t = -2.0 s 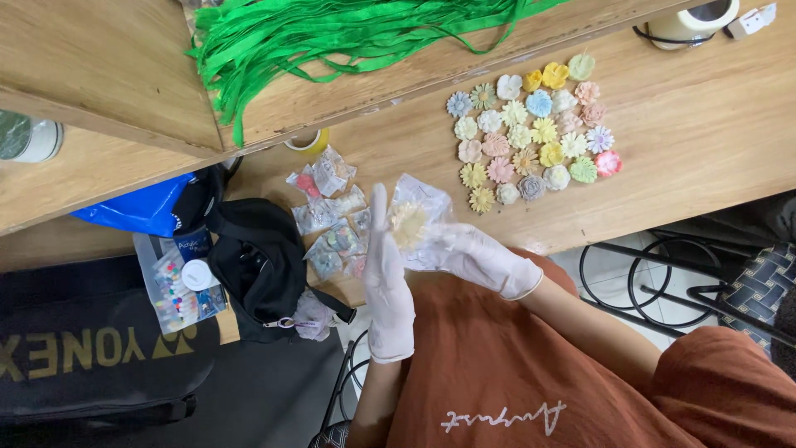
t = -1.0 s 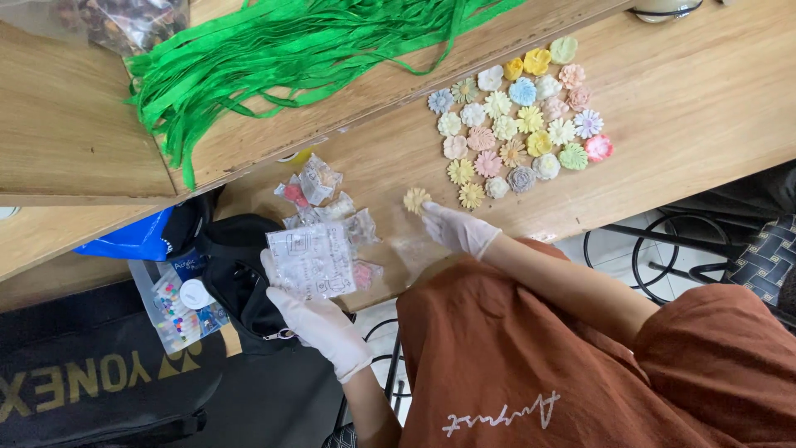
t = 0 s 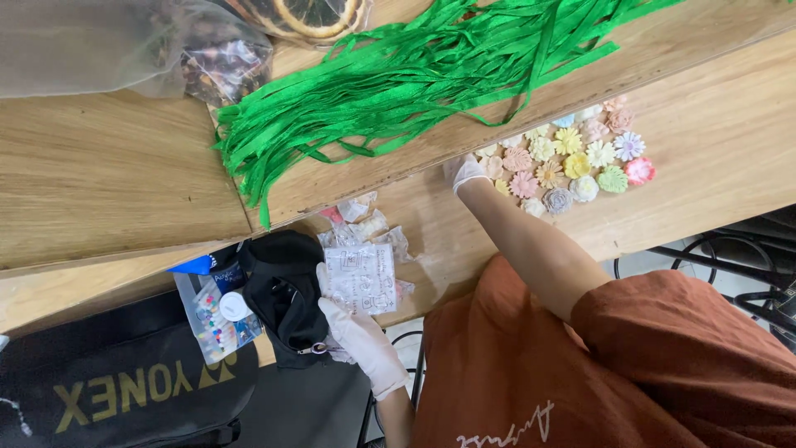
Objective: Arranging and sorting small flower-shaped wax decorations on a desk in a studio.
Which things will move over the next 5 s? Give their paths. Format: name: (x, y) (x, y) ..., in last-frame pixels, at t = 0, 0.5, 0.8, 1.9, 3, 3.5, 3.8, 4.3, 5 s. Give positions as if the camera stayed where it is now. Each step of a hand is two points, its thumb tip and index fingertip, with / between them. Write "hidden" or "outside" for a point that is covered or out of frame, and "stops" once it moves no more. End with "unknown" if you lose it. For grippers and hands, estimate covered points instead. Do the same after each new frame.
clear printed plastic wrapper: (361, 279) (365, 282) (362, 288) (494, 179) (537, 261) (645, 141) (639, 95) (645, 85) (656, 79)
left hand: (334, 299)/(329, 277) (343, 310)/(332, 297) (334, 321)/(326, 303) (409, 218)/(422, 208) (528, 239)/(517, 233) (503, 270)/(491, 258) (485, 293)/(470, 286) (500, 294)/(486, 283) (489, 313)/(475, 304)
right hand: (457, 171)/(447, 155) (425, 175)/(432, 169) (416, 173)/(430, 168) (533, 163)/(526, 185) (585, 231)/(586, 244) (691, 136)/(686, 145) (684, 99)/(687, 99) (672, 93)/(689, 78) (641, 98)/(665, 62)

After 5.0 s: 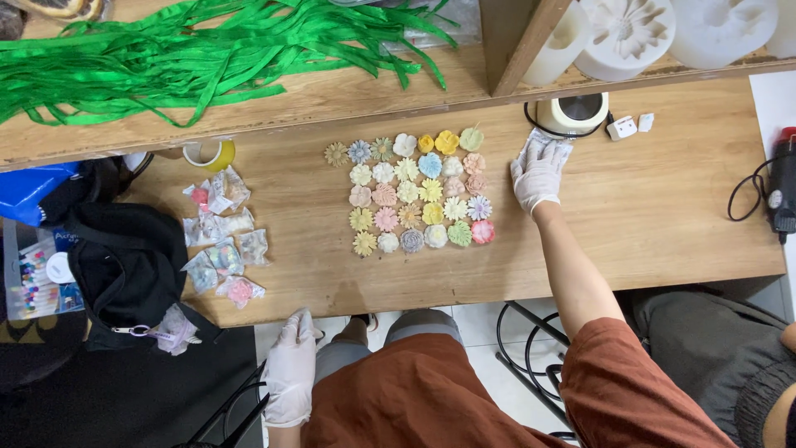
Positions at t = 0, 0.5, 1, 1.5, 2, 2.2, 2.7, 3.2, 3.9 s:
clear printed plastic wrapper: (545, 149) (541, 155) (558, 156) (519, 151) stops
pink wax flower: (239, 291) (239, 291) (239, 291) (239, 291) (239, 291) (234, 287) hidden hidden (328, 268)
clear printed plastic wrapper: (239, 291) (239, 291) (239, 291) (239, 291) (239, 291) (235, 287) (260, 296) (238, 295) (333, 266)
left hand: (306, 323)/(303, 312) (302, 323)/(299, 312) (297, 327)/(298, 320) (298, 311)/(299, 306) (228, 311)/(222, 308) (236, 290)/(211, 290) (258, 292)/(264, 287) (238, 296)/(265, 288) (338, 287)/(349, 268)
right hand: (511, 162)/(536, 136) (516, 171)/(532, 146) (529, 175)/(541, 154) (519, 197)/(515, 185) (401, 234)/(397, 221) (352, 226)/(348, 214) (245, 325)/(233, 291) (214, 321)/(209, 286) (353, 281)/(355, 272)

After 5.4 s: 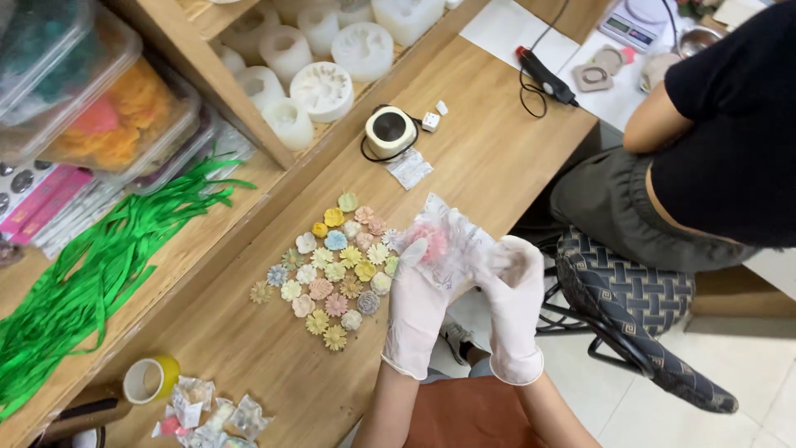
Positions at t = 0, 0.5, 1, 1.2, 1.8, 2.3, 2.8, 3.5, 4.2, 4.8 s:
pink wax flower: (429, 243) (406, 253) (463, 234) (470, 223) (350, 271) (302, 305) (311, 292) (301, 308) (281, 312) (281, 312)
clear printed plastic wrapper: (445, 243) (417, 254) (444, 257) (443, 251) (331, 335) (311, 404) (301, 398) (305, 399) (311, 394) (320, 366)
left hand: (421, 244)/(436, 223) (396, 247)/(384, 214) (396, 244)/(416, 218) (416, 243)/(430, 218) (289, 356)/(301, 330) (275, 435)/(287, 418) (265, 430)/(279, 412) (268, 426)/(280, 406) (274, 420)/(285, 399) (286, 378)/(293, 367)
right hand: (480, 266)/(503, 244) (440, 293)/(433, 279) (463, 261)/(441, 230) (457, 252)/(444, 225) (387, 282)/(380, 279) (327, 298)/(326, 303) (341, 291)/(334, 295) (341, 306)/(336, 307) (338, 306)/(332, 303) (308, 314)/(304, 336)

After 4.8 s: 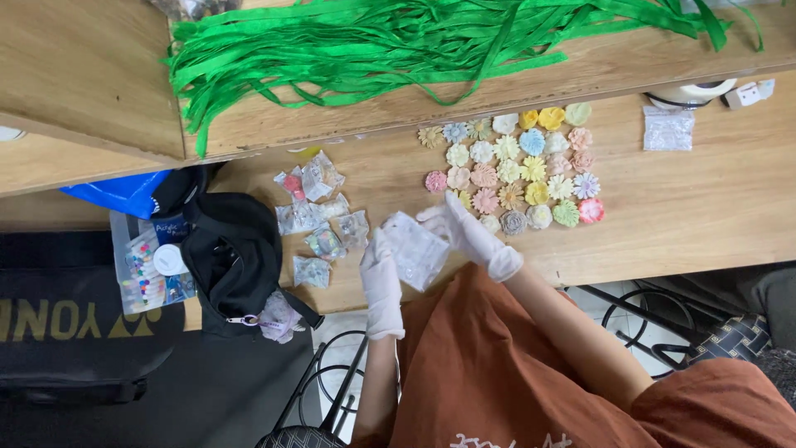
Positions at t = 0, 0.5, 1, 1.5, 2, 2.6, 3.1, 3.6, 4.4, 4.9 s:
clear printed plastic wrapper: (413, 250) (451, 247) (449, 229) (478, 212) (451, 201) (437, 190) (439, 185) (466, 197) (488, 209) (489, 186)
left hand: (376, 238)/(380, 231) (427, 216)/(428, 212) (419, 201)/(420, 210) (466, 219)/(469, 210) (442, 207)/(446, 200) (424, 203)/(427, 196) (428, 199)/(429, 191) (446, 203)/(448, 196) (453, 198)/(451, 183) (441, 191)/(429, 179)
right hand: (445, 199)/(421, 215) (452, 210)/(451, 213) (463, 187)/(460, 202) (502, 178)/(493, 189) (480, 211)/(483, 214) (487, 217)/(490, 220) (486, 207)/(482, 190) (497, 186)/(490, 194) (513, 172)/(512, 187) (521, 161)/(519, 170)

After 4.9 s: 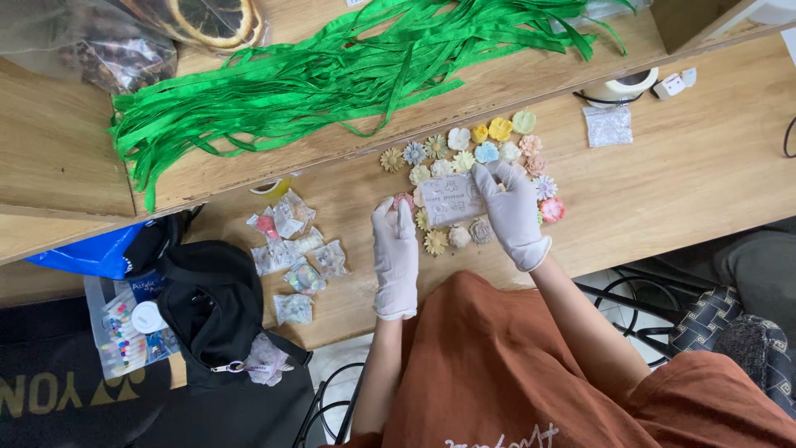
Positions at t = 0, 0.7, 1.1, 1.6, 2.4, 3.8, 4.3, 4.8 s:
clear printed plastic wrapper: (450, 199) (454, 213) (475, 240) (515, 243) (587, 134) (601, 129) (602, 126) (610, 136)
left hand: (408, 210)/(397, 200) (427, 216)/(421, 204) (445, 213)/(442, 212) (491, 213)/(484, 214) (452, 278)/(441, 265) (461, 282)/(450, 274) (465, 275)/(453, 266) (455, 280)/(444, 279)
right hand: (475, 173)/(475, 181) (484, 212)/(481, 212) (486, 213)/(482, 223) (507, 221)/(502, 213) (598, 131)/(607, 139) (570, 153)/(580, 122) (569, 147)/(579, 116) (589, 156)/(597, 127)

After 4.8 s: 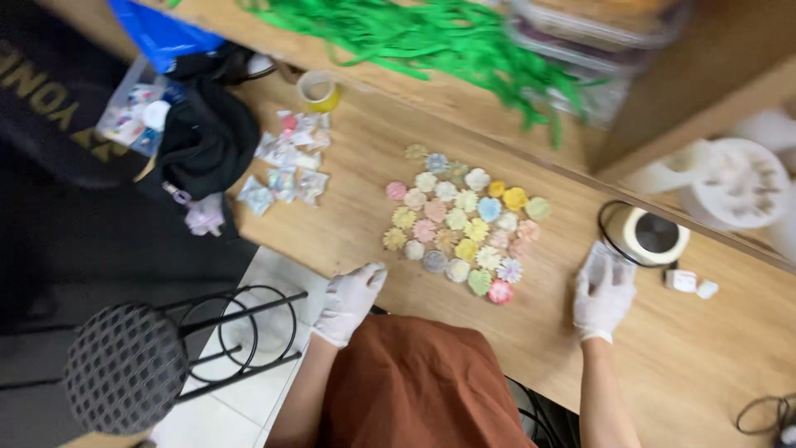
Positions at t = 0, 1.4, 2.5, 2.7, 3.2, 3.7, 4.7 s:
clear printed plastic wrapper: (606, 266) (552, 219) stops
packet with red-pink flower: (289, 122) (289, 122) (247, 97) (253, 94) (266, 87) (257, 99) (257, 99)
packet with cream flower: (317, 129) (317, 129) (317, 129) (317, 129) (317, 129) (315, 127) (336, 178)
small white packet: (306, 131) (306, 131) (236, 80) (244, 88) stops
left hand: (380, 274)/(376, 268) (283, 137)/(253, 107) (294, 107)/(278, 93) (280, 119)/(262, 94) (279, 97)/(266, 86) (312, 133)/(308, 113) (327, 157)/(340, 170)
right hand: (579, 272)/(604, 253) (448, 237)/(458, 228) (459, 250)/(465, 241) (460, 258)/(465, 250) (453, 252)/(455, 244) (438, 245)/(441, 238) (325, 189)/(331, 165)

